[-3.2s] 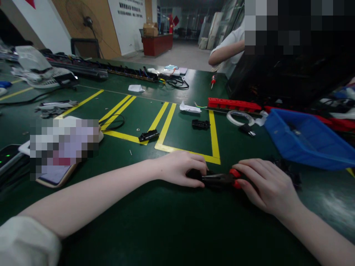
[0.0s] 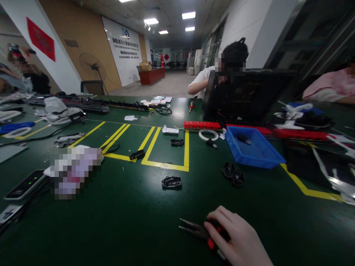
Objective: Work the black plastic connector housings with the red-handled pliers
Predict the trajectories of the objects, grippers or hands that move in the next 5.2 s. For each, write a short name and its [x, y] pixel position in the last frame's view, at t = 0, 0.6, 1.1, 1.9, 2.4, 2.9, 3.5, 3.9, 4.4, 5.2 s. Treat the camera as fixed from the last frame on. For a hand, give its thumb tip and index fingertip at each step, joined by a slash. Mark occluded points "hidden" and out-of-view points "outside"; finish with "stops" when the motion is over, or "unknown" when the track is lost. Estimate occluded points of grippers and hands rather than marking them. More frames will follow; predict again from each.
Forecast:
red-handled needle-nose pliers: [209, 234] [203, 234] [198, 233] [197, 234] [205, 231] [218, 209] [215, 212] [210, 217] [208, 219] [207, 217]
black plastic connector housing: [171, 183] [171, 183] [171, 183] [172, 184] [169, 184] [175, 203] [180, 215] [178, 213] [179, 212] [179, 206]

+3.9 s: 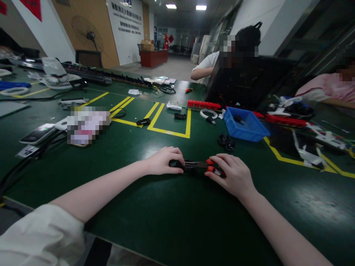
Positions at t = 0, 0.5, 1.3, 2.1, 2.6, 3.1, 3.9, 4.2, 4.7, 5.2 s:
left hand: [183, 172]/[184, 167] [183, 171]/[183, 166] [184, 164]/[184, 164] [184, 163]/[185, 164] [184, 171]/[185, 164] stops

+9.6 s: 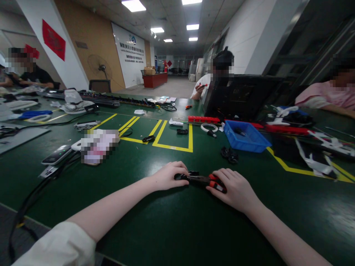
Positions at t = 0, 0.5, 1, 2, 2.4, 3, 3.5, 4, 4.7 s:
red-handled needle-nose pliers: [211, 181] [211, 182] [211, 181] [212, 180] [212, 181] [214, 177] [217, 177] [224, 174] [221, 174]
left hand: [188, 184]/[189, 179] [188, 185]/[189, 179] [188, 187]/[189, 179] [185, 181]/[191, 178] [185, 177]/[188, 177] [185, 176]/[186, 177] [185, 176]/[186, 176] [186, 178]/[186, 177] [184, 174]/[186, 173]
right hand: [209, 186]/[212, 175] [209, 186]/[211, 176] [210, 186]/[211, 177] [211, 185]/[212, 176] [212, 186]/[213, 173] [215, 179]/[218, 171] [221, 179]/[215, 170] [219, 179]/[220, 165] [225, 180]/[223, 164]

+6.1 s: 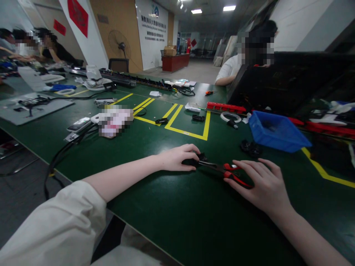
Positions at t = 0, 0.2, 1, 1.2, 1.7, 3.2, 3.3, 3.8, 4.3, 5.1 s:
red-handled needle-nose pliers: [226, 171] [225, 170] [225, 171] [226, 170] [224, 171] [218, 167] [219, 165] [224, 154] [229, 149] [222, 153]
black plastic connector housing: [195, 160] [195, 160] [195, 160] [195, 160] [195, 160] [194, 158] [195, 156] [198, 155] [201, 152] [204, 153]
left hand: [194, 170]/[200, 164] [194, 169]/[199, 163] [194, 169]/[198, 164] [194, 169]/[198, 164] [195, 169]/[198, 164] [195, 164]/[197, 160] [195, 163]/[197, 160] [196, 155]/[197, 155] [202, 159]/[200, 153] [204, 158]/[205, 153]
right hand: [228, 178]/[230, 160] [227, 178]/[230, 160] [227, 178]/[231, 162] [228, 177]/[232, 161] [225, 179]/[230, 164] [220, 174]/[221, 161] [220, 173]/[222, 160] [221, 160]/[224, 153] [235, 153]/[227, 150] [225, 151]/[219, 148]

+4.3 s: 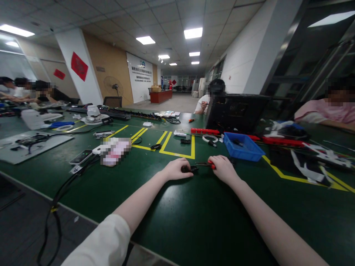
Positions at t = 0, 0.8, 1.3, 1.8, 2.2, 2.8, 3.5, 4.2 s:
red-handled needle-nose pliers: [211, 164] [206, 168] [207, 168] [210, 168] [209, 168] [208, 170] stops
left hand: [192, 175]/[189, 171] [193, 174]/[193, 170] [194, 173]/[193, 168] [195, 175]/[194, 170] [195, 174]/[195, 168] [195, 175]/[195, 170] [195, 173]/[197, 168] [195, 173]/[197, 167]
right hand: [216, 167]/[209, 165] [208, 166]/[204, 165] [209, 166]/[205, 165] [211, 167]/[204, 162] [208, 167]/[205, 164] [207, 168]/[206, 168] [208, 169]/[206, 169] [208, 171]/[207, 170]

